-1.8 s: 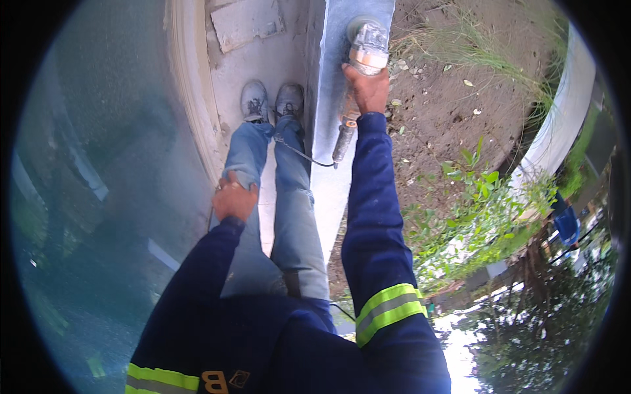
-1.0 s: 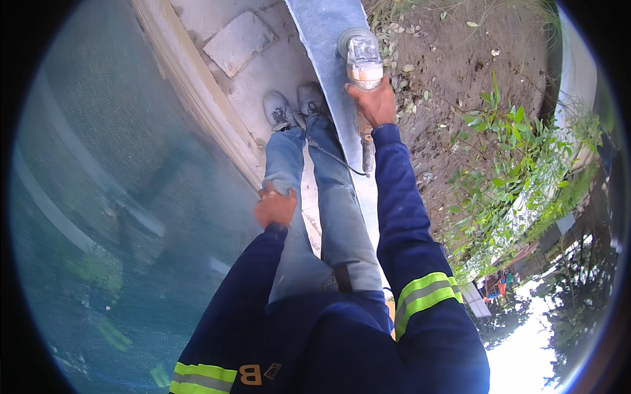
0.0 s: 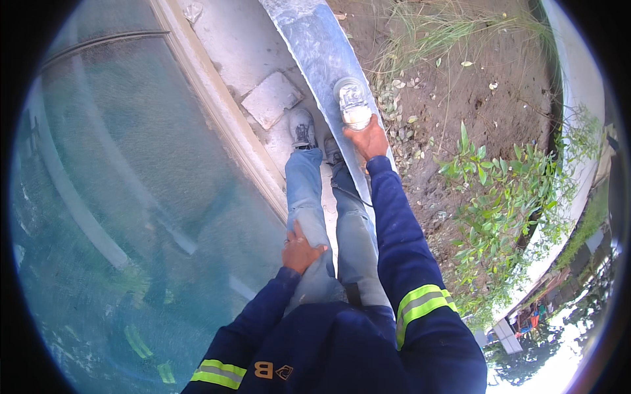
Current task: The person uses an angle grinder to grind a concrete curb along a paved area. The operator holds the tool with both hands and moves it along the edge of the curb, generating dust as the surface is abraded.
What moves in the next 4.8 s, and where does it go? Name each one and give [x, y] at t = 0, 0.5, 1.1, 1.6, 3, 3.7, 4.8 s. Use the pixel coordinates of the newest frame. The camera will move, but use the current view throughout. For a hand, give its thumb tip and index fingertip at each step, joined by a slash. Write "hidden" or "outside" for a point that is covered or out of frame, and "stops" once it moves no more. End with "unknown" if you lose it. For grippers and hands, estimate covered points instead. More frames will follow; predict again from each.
dusty corded angle grinder: [357, 116] [357, 81] [352, 85] [350, 83] [355, 89] [346, 85] [350, 82]
left hand: [324, 247]/[290, 220] [311, 211]/[280, 191] [310, 203]/[281, 183] [312, 204]/[285, 188] stops
right hand: [344, 129]/[367, 118] [338, 93]/[363, 85] [335, 99]/[358, 86] [334, 98]/[355, 85] [338, 101]/[359, 85] [331, 100]/[353, 84] [335, 96]/[357, 81]

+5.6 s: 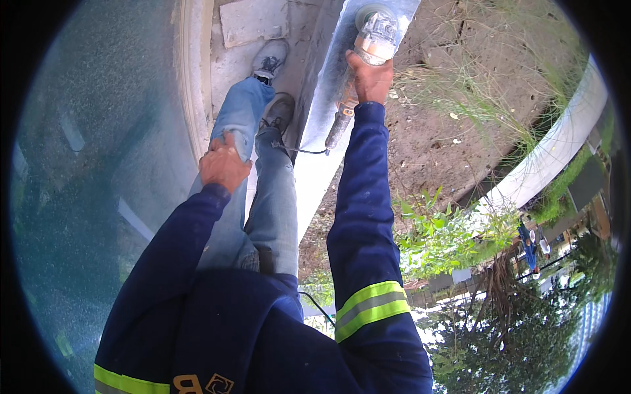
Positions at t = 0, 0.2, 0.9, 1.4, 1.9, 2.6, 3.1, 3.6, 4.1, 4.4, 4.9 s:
dusty corded angle grinder: [373, 51] [365, 64] [359, 57] [362, 62] [368, 58] [366, 42] [366, 68] [368, 65] [360, 49] [352, 57] [365, 74]
right hand: [347, 53]/[372, 53] [341, 65]/[367, 64] [335, 60]/[362, 59] [340, 65]/[365, 63] [345, 58]/[369, 57] [342, 47]/[369, 48] [344, 67]/[367, 68] [344, 65]/[367, 69] [338, 53]/[366, 56] [332, 61]/[360, 62] [343, 72]/[366, 74]

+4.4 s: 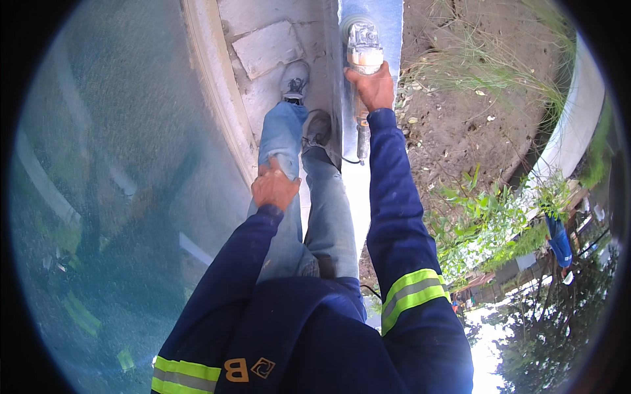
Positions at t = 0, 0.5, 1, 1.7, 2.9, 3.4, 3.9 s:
dusty corded angle grinder: [365, 61] [382, 73] [381, 69] [373, 71] [370, 53] [381, 80] [381, 73]
right hand: [347, 69]/[375, 64] [361, 78]/[383, 73] [360, 76]/[381, 71] [353, 79]/[378, 72] [349, 63]/[376, 57] [359, 84]/[379, 77] [358, 79]/[381, 73]

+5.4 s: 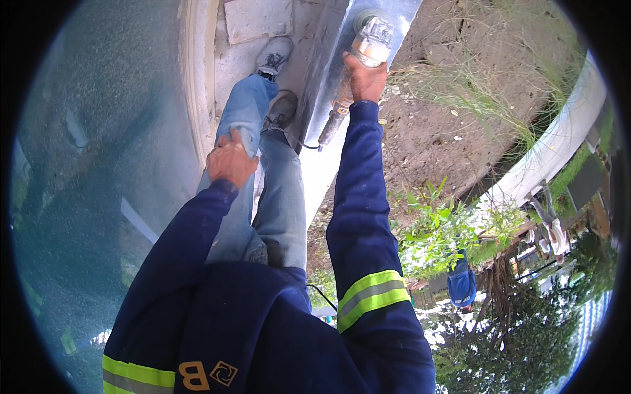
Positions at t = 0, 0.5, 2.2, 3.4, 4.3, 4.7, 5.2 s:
dusty corded angle grinder: [369, 52] [371, 49] [354, 77] [353, 82] [371, 75] [371, 61] [380, 50]
right hand: [345, 55]/[367, 56] [346, 53]/[370, 55] [334, 79]/[359, 77] [332, 86]/[357, 83] [349, 75]/[367, 74] [346, 63]/[366, 61] [355, 52]/[373, 51]

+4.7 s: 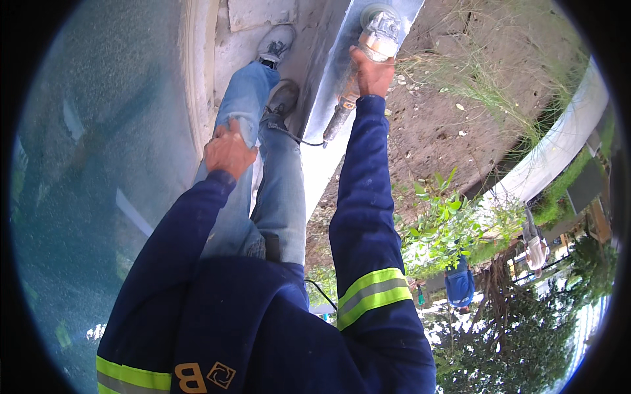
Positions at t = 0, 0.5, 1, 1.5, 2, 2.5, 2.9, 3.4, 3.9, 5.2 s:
dusty corded angle grinder: [377, 47] [386, 37] [357, 78] [359, 89] [364, 87] [364, 86] [345, 96] [346, 109] [350, 116] [336, 120]
left hand: [253, 148]/[231, 124] [253, 149]/[229, 120] [254, 153]/[231, 129] [249, 166]/[226, 146] [248, 166]/[225, 147] [248, 166]/[226, 146] [247, 167]/[225, 148] [246, 167]/[224, 147] [245, 166]/[221, 148] [238, 165]/[214, 145]
right hand: [351, 48]/[371, 48] [361, 38]/[379, 38] [336, 80]/[360, 79] [338, 91]/[360, 88] [342, 89]/[364, 88] [340, 90]/[362, 86] [325, 103]/[352, 98] [326, 110]/[349, 105] [329, 115]/[350, 111] [319, 121]/[343, 120]

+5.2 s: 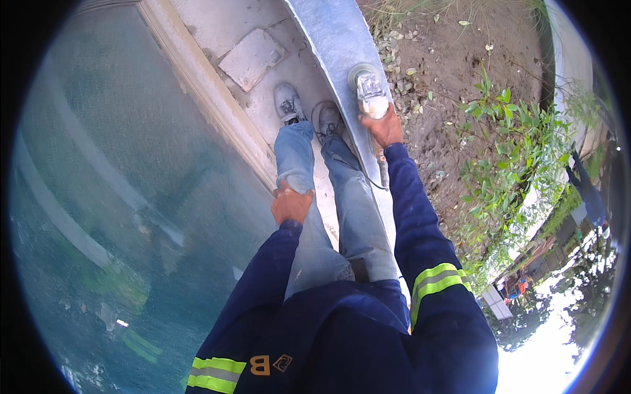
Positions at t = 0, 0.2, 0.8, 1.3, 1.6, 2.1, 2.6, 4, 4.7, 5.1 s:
dusty corded angle grinder: [374, 106] [361, 112] [367, 113] [372, 114] [362, 111] [366, 113] [378, 87] [326, 17] [326, 19] [340, 22]
left hand: [311, 191]/[283, 184] [310, 191]/[280, 182] [311, 209]/[271, 185] [309, 204]/[271, 175] [307, 199]/[272, 171] [314, 194]/[278, 172] [315, 197]/[279, 175] [347, 81]/[337, 79] [347, 84]/[338, 81] [357, 90]/[345, 86]
right hand: [359, 116]/[380, 104] [350, 124]/[372, 110] [354, 123]/[376, 111] [356, 123]/[380, 113] [349, 122]/[374, 110] [353, 123]/[375, 112] [360, 97]/[381, 89] [305, 25]/[336, 19] [302, 27]/[332, 20] [312, 27]/[338, 21]

